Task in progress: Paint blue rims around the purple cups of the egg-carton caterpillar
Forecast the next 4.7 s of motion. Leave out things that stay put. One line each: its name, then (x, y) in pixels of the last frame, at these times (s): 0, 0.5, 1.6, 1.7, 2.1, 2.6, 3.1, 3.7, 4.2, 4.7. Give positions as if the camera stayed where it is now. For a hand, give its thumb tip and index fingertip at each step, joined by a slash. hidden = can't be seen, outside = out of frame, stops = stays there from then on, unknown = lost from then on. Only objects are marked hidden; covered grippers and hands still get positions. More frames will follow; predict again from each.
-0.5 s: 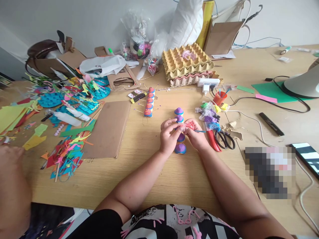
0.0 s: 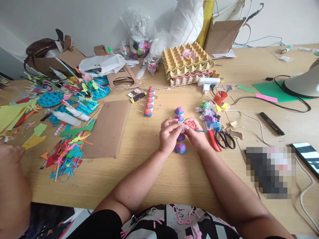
thin blue stick tool: (197, 130) (197, 130) (196, 132) (196, 132) (197, 131) (198, 133) (198, 133) (191, 131) (196, 136) (189, 140)
small plastic bag of red clay: (188, 125) (188, 124) (184, 125) (184, 125) (183, 123) (185, 125) (187, 124) (194, 125) (198, 126) (202, 128)
left hand: (182, 126)/(182, 126) (180, 123)/(181, 122) (181, 127)/(177, 118) (181, 127)/(177, 120) (181, 126)/(172, 117) (182, 126)/(176, 120) (184, 127)/(177, 120) (169, 120)/(171, 120) (164, 121)/(178, 122) (163, 122)/(181, 127)
right hand: (184, 126)/(185, 124) (183, 125)/(186, 125) (183, 125)/(184, 124) (183, 125)/(184, 122) (184, 124)/(183, 123) (181, 126)/(182, 126) (184, 122)/(183, 126) (194, 125)/(191, 124) (192, 122)/(189, 116) (178, 127)/(179, 124)

